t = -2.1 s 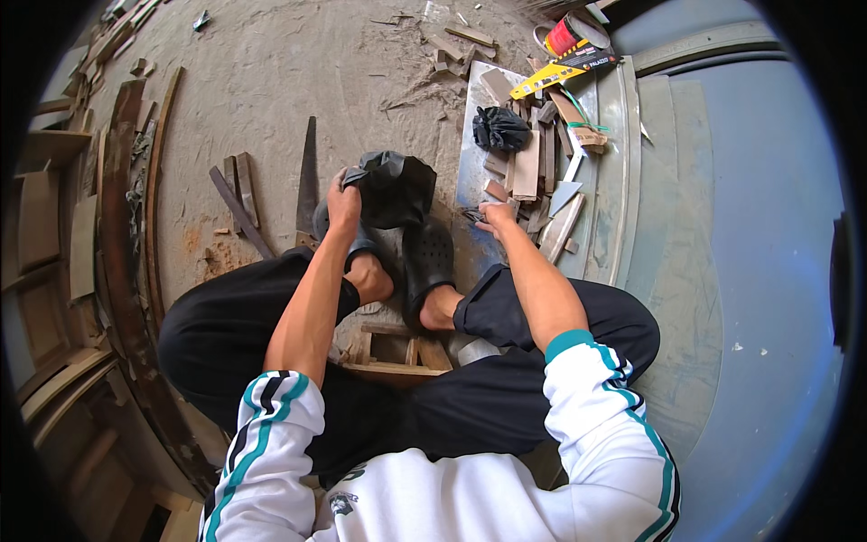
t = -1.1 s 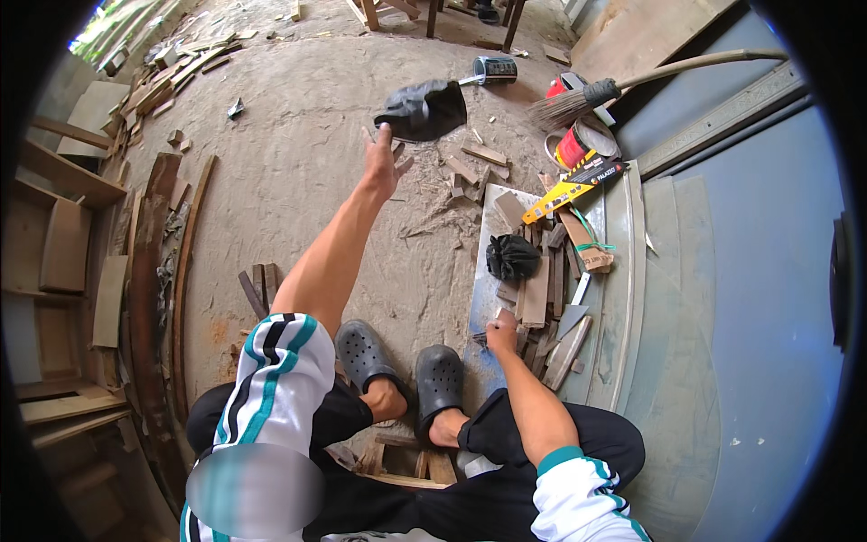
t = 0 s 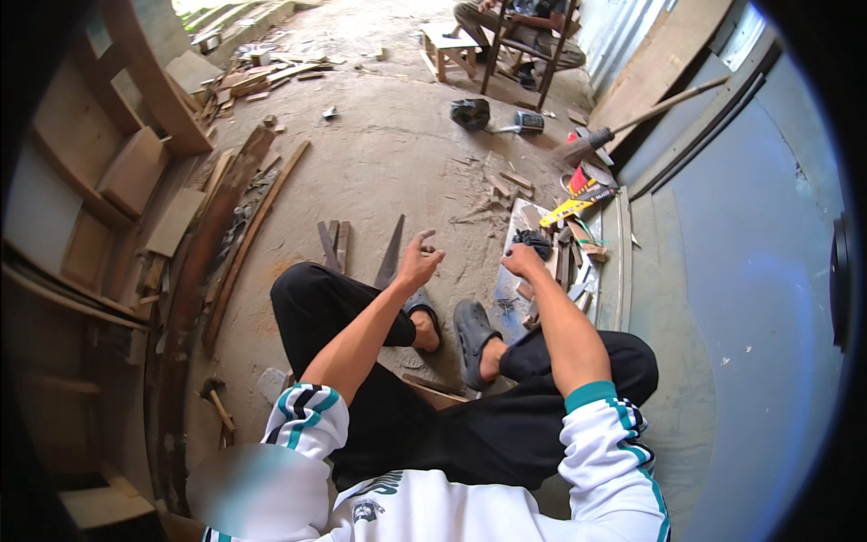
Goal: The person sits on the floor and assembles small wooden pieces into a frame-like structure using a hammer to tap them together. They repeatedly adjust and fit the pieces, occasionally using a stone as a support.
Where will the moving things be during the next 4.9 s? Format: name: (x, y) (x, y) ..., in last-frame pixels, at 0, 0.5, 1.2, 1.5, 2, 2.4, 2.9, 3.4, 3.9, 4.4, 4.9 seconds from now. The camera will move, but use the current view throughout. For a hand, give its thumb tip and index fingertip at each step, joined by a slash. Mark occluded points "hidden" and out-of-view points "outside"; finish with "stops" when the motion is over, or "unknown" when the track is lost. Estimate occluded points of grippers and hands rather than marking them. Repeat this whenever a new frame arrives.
left hand: (444, 256)/(434, 237) (415, 277)/(414, 270) (433, 306)/(430, 306) (426, 313)/(423, 314) (415, 317)/(412, 319) (419, 303)/(418, 304) (401, 280)/(401, 278) (325, 304)/(323, 300) (290, 366)/(293, 366) (304, 406)/(305, 409) (304, 386)/(289, 379)
right hand: (502, 260)/(509, 254) (485, 279)/(492, 274) (513, 312)/(512, 310) (502, 321)/(505, 319) (507, 321)/(511, 320) (512, 286)/(513, 287) (430, 182)/(428, 179) (291, 226)/(290, 227) (260, 259)/(266, 254) (284, 274)/(293, 271) (367, 372)/(374, 367)

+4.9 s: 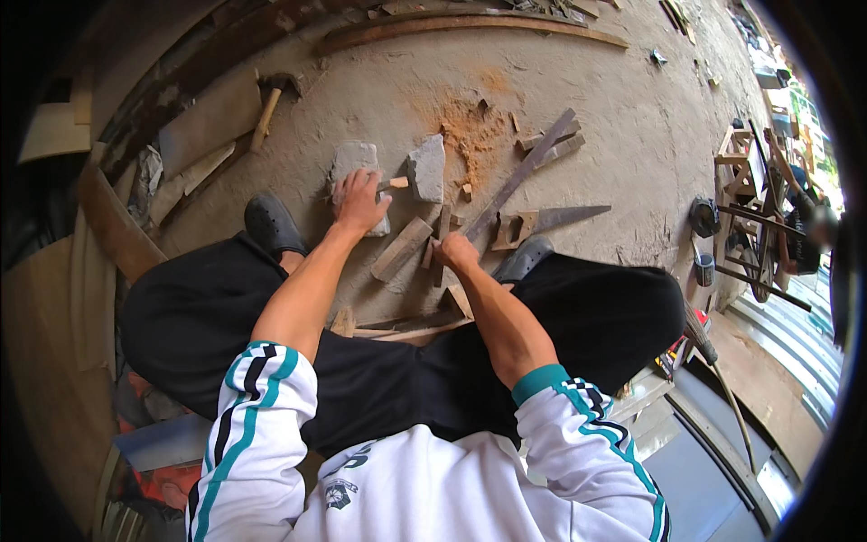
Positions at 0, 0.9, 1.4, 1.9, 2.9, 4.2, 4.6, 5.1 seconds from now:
large rectangular grey stone: (358, 179) (358, 179) (358, 179) (358, 179) (371, 193) (366, 185) (368, 187) (371, 197)
dark wooden strip with angled ends: (442, 244) (457, 265) (441, 236) (451, 245) (462, 212) (443, 251) (444, 252) (386, 241)
short wooden piece with mitred end: (377, 188) (368, 200) (364, 198) (361, 180) (344, 181) (315, 198) stops
left hand: (384, 196)/(379, 173) (366, 200)/(360, 170) (356, 206)/(338, 171) (361, 202)/(341, 176) (356, 198)/(338, 185) (403, 210)/(372, 173) (394, 209)/(369, 174) (386, 206)/(374, 209)
right hand: (440, 246)/(446, 246) (458, 252)/(471, 256) (439, 233)/(455, 232) (448, 240)/(461, 242) (478, 191)/(460, 181) (447, 235)/(456, 246) (447, 236)/(457, 244) (382, 231)/(401, 236)

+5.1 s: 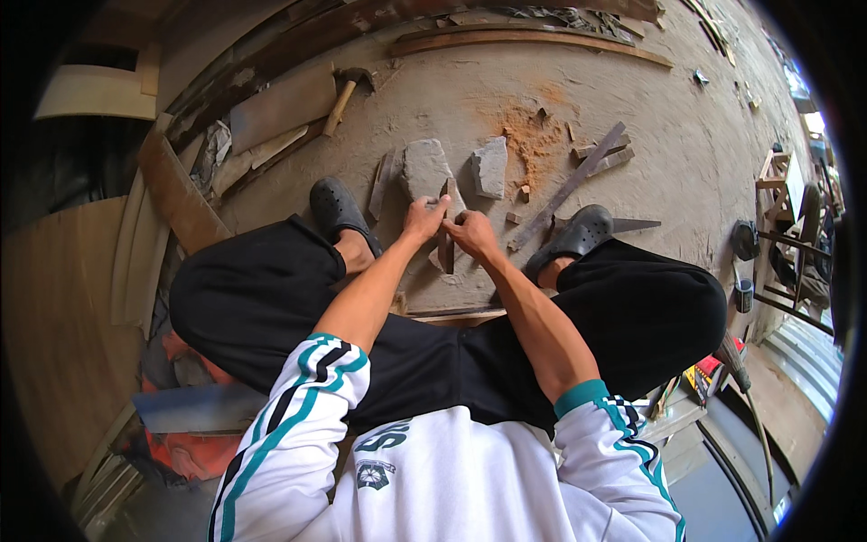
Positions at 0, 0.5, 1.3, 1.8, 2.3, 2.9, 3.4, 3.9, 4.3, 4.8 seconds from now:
dark wooden strip with angled ends: (447, 228) (435, 211) (430, 192) (437, 193) (453, 194) (459, 184) (459, 183) (462, 186) (495, 184) (579, 189)
small metal nail: hidden hidden hidden hidden hidden (480, 185) (478, 181) (479, 181) (513, 186) hidden
left hand: (448, 198)/(435, 202) (433, 193)/(422, 194) (428, 197)/(428, 183) (435, 200)/(438, 190) (452, 202)/(457, 187) (460, 199)/(467, 183) (460, 196)/(467, 180) (462, 197)/(468, 181) (512, 196)/(484, 181) (596, 208)/(567, 189)
right hand: (443, 220)/(459, 229) (464, 209)/(461, 207) (448, 188)/(449, 183) (453, 192)/(455, 185) (466, 198)/(475, 192) (480, 190)/(483, 187) (487, 193)/(489, 180) (487, 192)/(490, 182) (513, 194)/(517, 186) (594, 213)/(597, 204)

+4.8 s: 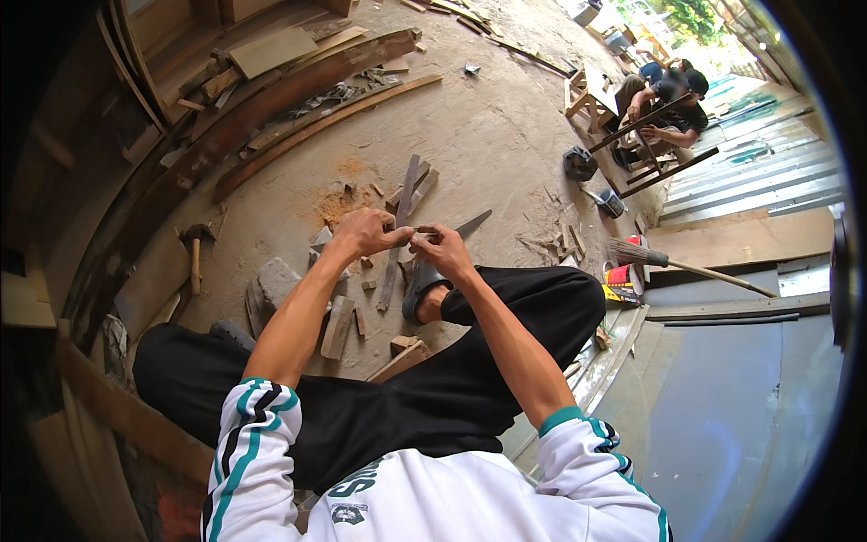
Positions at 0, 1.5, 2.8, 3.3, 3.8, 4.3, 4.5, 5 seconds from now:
dark wooden strip with angled ends: (393, 230) (409, 220) (398, 213) (392, 212) (399, 217) (418, 203) (414, 206) (267, 195)
small metal nail: hidden (432, 227) (434, 225) (439, 221) (449, 221) (463, 206) (464, 210) (299, 186)
left hand: (411, 235)/(386, 236) (427, 229)/(401, 224) (428, 222)/(403, 220) (434, 221)/(412, 211) (439, 223)/(418, 213) (458, 212)/(434, 199) (459, 213)/(436, 197) (293, 189)/(273, 195)
right hand: (415, 240)/(416, 232) (432, 231)/(429, 236) (440, 230)/(437, 226) (443, 226)/(437, 227) (448, 225)/(443, 228) (468, 218)/(463, 213) (469, 220)/(465, 215) (374, 199)/(376, 172)

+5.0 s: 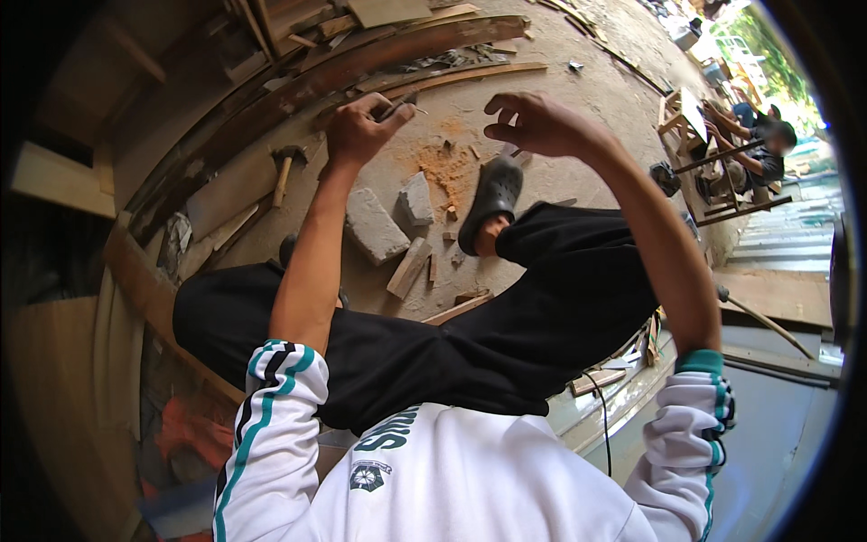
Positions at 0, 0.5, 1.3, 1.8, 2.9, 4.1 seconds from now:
dark wooden strip with angled ends: (389, 110) (228, 165) (259, 190) (350, 141) (306, 143) (301, 192)
claw hammer with wooden handle: (284, 173) (284, 173) (284, 173) (284, 173) (301, 177) (320, 260)
small metal nail: (420, 110) (254, 145) (346, 145) (381, 148) (332, 155) hidden
left hand: (416, 109)/(392, 113) (247, 151)/(232, 165) (289, 174)/(278, 178) (375, 150)/(365, 143) (327, 157)/(324, 145) (318, 206)/(313, 196)
right hand: (490, 131)/(493, 113) (358, 132)/(358, 114) (369, 233)/(386, 214) (371, 231)/(382, 206) (292, 190)/(305, 189) (325, 214)/(334, 215)

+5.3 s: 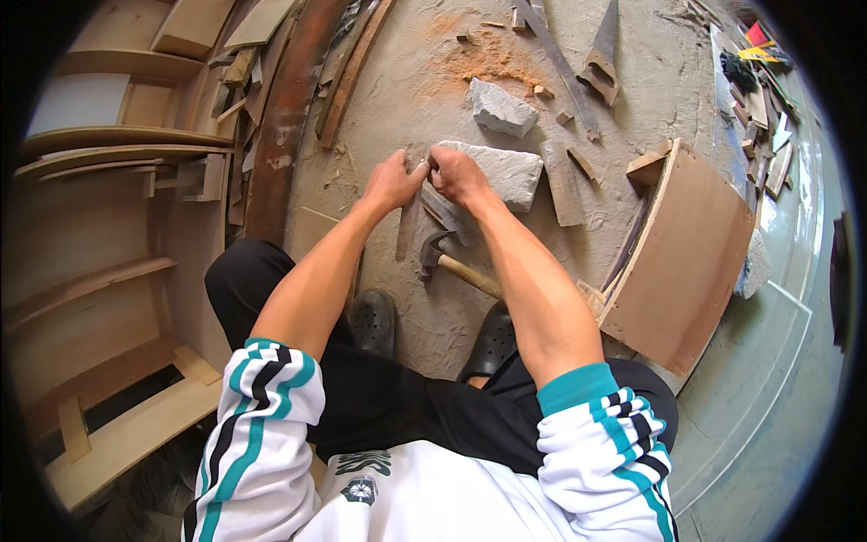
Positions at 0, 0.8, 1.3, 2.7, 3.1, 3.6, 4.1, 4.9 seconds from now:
dark wooden strip with angled ends: (409, 210) (388, 237) (391, 240) (390, 238) (388, 236) (390, 237) (392, 235) (399, 236)
left hand: (427, 168)/(404, 172) (405, 236)/(391, 231) (401, 233)/(395, 235) (400, 227)/(389, 228) (399, 226)/(388, 221) (403, 227)/(392, 223) stops
right hand: (433, 171)/(436, 164) (422, 201)/(423, 195) (410, 218)/(412, 213) (415, 219)/(417, 213) (418, 225)/(417, 225) (421, 229)/(417, 225) (423, 233)/(417, 228) (409, 221)/(412, 214)

